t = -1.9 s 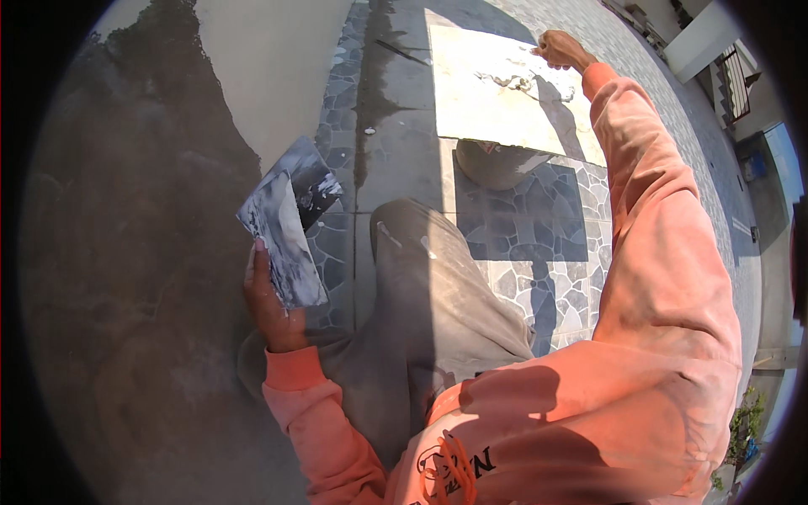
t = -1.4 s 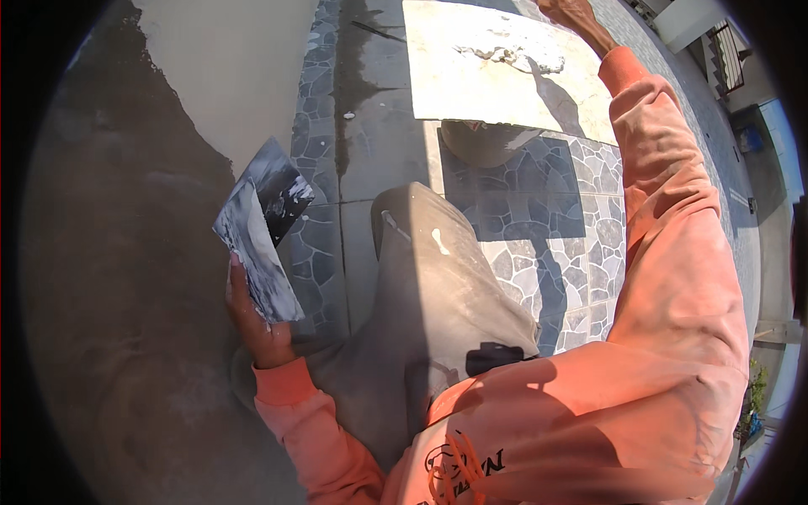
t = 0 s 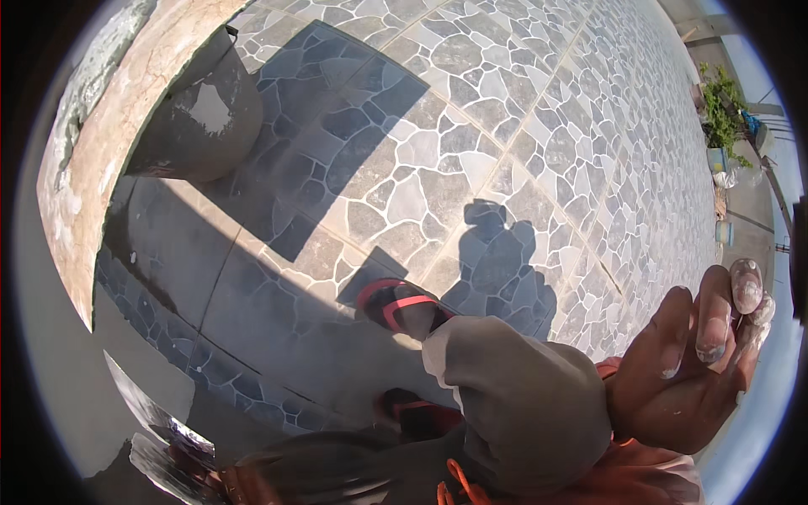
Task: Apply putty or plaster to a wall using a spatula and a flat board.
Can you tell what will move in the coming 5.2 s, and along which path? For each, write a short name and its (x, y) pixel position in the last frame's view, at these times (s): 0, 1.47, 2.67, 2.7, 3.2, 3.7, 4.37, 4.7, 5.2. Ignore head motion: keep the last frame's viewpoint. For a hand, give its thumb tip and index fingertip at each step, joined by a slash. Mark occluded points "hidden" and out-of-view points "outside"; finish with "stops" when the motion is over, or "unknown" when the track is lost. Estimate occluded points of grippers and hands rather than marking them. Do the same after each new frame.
metal scraper plate with rounded corner: (170, 470) (202, 504) (202, 415) (200, 411) (207, 433) outside (231, 501) outside outside
rectangular shiny metal scraper plate: (158, 414) (169, 440) (170, 330) (169, 326) (171, 356) (124, 460) (77, 83) (107, 95) (105, 57)
left hand: (198, 481)/(189, 461) outside/(191, 473) (190, 436)/(169, 402) (189, 434)/(170, 399) (184, 446)/(180, 404) outside/(168, 479) outside/(213, 498) outside outside

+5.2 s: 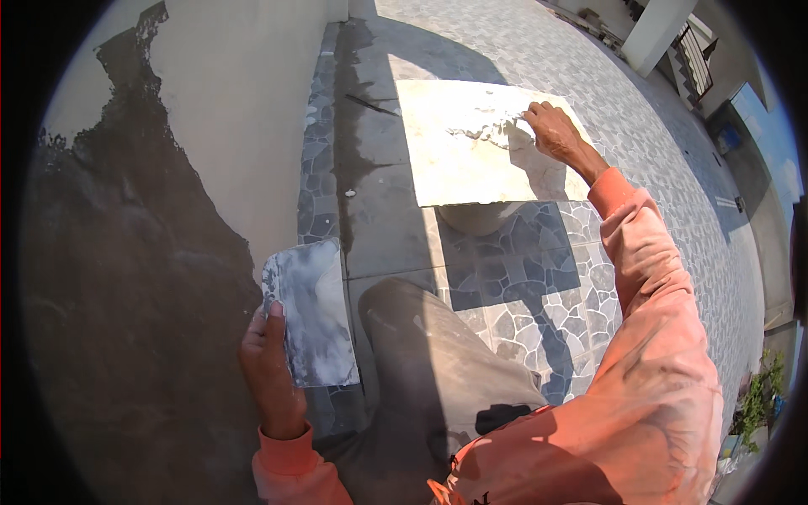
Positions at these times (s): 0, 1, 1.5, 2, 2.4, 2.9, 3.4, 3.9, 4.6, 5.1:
metal scraper plate with rounded corner: (312, 313) (311, 315) (314, 309) (328, 304) (330, 305) (335, 307) stops
rectangular shiny metal scraper plate: (525, 128) (511, 131) (507, 141) (513, 134) (507, 141) (498, 150) (508, 143) (504, 127) (499, 118) (495, 129)
left hand: (275, 308)/(288, 309) (272, 313)/(286, 308) (272, 306)/(291, 306) (288, 297)/(306, 298) (291, 298)/(308, 298) (294, 301)/(310, 308) (295, 299)/(308, 323) (296, 298)/(311, 310) stops
right hand: (540, 135)/(531, 128) (525, 123)/(519, 120) (529, 145)/(522, 141) (529, 140)/(522, 136) (526, 135)/(521, 132) (516, 142)/(511, 139) (526, 134)/(516, 131) (525, 132)/(517, 130) (522, 114)/(516, 113) (518, 116)/(512, 114)

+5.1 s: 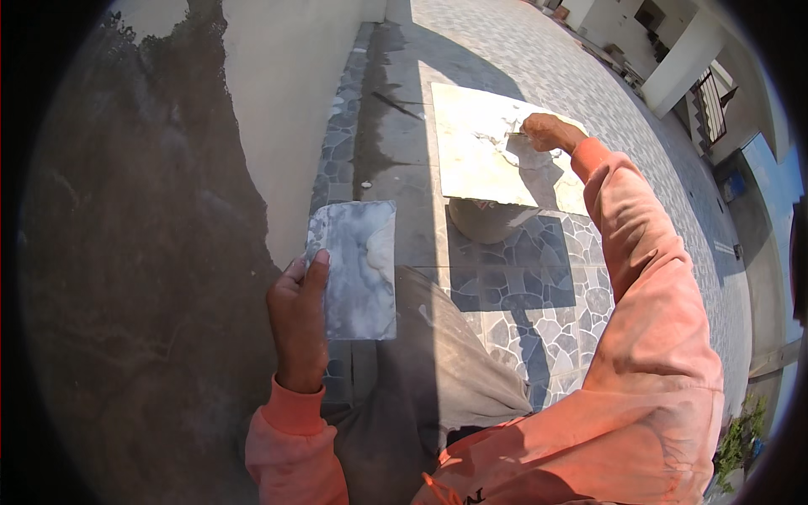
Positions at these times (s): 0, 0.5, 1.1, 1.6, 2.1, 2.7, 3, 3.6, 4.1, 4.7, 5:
metal scraper plate with rounded corner: (356, 269) (359, 268) (359, 268) (358, 268) (362, 268) (379, 257) (458, 212) (472, 186) (434, 227) (439, 235) (435, 237)
rectangular shiny metal scraper plate: (518, 139) (513, 136) (516, 134) (510, 126) (519, 127) (542, 152) (550, 160) (538, 189) (563, 200) (519, 166) (516, 150)
left hand: (320, 254)/(331, 268) (324, 253)/(335, 267) (323, 254)/(332, 273) (323, 253)/(329, 278) (327, 254)/(339, 263) (345, 244)/(356, 246) (430, 199)/(442, 202) (447, 171)/(456, 167) (404, 211)/(414, 213) (405, 221)/(415, 222) (403, 226)/(409, 223)
right hand: (541, 129)/(535, 127) (534, 131)/(529, 129) (534, 125)/(530, 124) (531, 129)/(524, 129) (534, 140)/(529, 138) (557, 164)/(551, 159) (566, 169)/(555, 156) (559, 208)/(549, 187) (577, 192)/(574, 197) (531, 165)/(522, 160) (515, 149)/(512, 141)

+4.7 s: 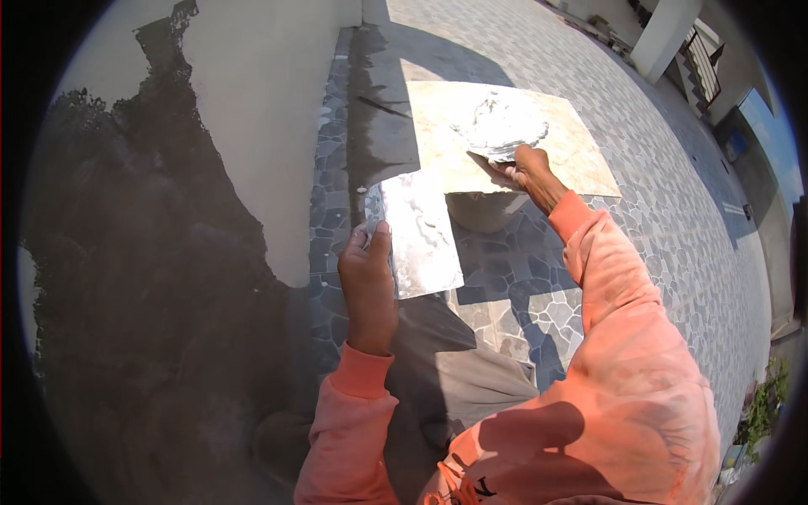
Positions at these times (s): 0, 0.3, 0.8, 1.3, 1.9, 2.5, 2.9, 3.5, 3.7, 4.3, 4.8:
metal scraper plate with rounded corner: (415, 234) (413, 236) (405, 234) (444, 173) (449, 156) (457, 156) (443, 157) (413, 194) (414, 201) (325, 225) (260, 250)
rectangular shiny metal scraper plate: (500, 153) (494, 138) (505, 128) (516, 114) (491, 143) (493, 145) (505, 134) (465, 127) (439, 141) (446, 241) (367, 275)
left hand: (379, 225)/(392, 224) (379, 230)/(387, 226) (372, 228)/(384, 227) (413, 172)/(425, 172) (426, 148)/(435, 149) (428, 145)/(431, 141) (405, 149)/(413, 142) (374, 190)/(389, 183) (378, 191)/(394, 182) (289, 227)/(304, 218) (243, 282)/(246, 273)
right hand: (512, 151)/(503, 146) (492, 137)/(490, 129) (515, 130)/(511, 124) (533, 128)/(528, 124) (514, 173)/(506, 143) (522, 178)/(503, 145) (527, 151)/(507, 130) (485, 99)/(465, 110) (455, 113)/(438, 128) (456, 210)/(443, 218) (399, 263)/(385, 263)

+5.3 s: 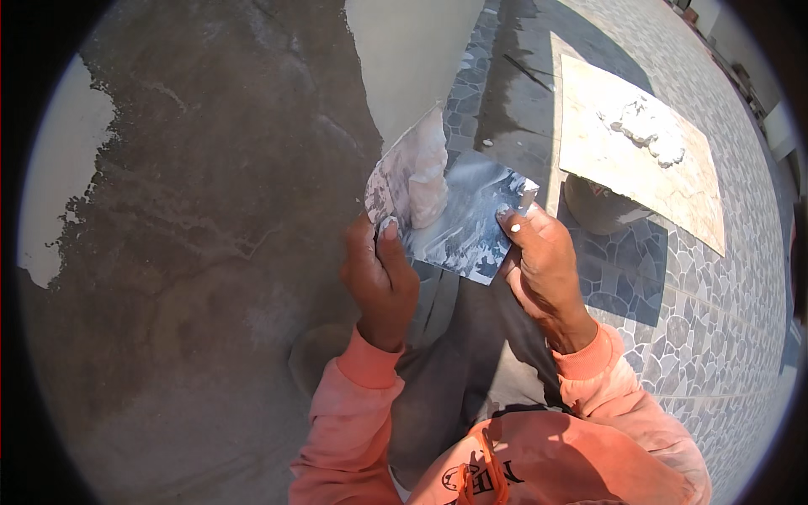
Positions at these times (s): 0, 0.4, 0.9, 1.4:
metal scraper plate with rounded corner: (408, 179) (435, 218) (426, 254) (399, 254)
rectangular shiny metal scraper plate: (473, 216) (480, 217) (457, 206) (461, 228)
left hand: (382, 229)/(373, 211) (414, 261)/(409, 227) (397, 288)/(404, 271) (378, 287)/(382, 272)
right hand: (507, 210)/(491, 200) (508, 207)/(484, 193) (490, 227)/(467, 220) (495, 222)/(471, 216)

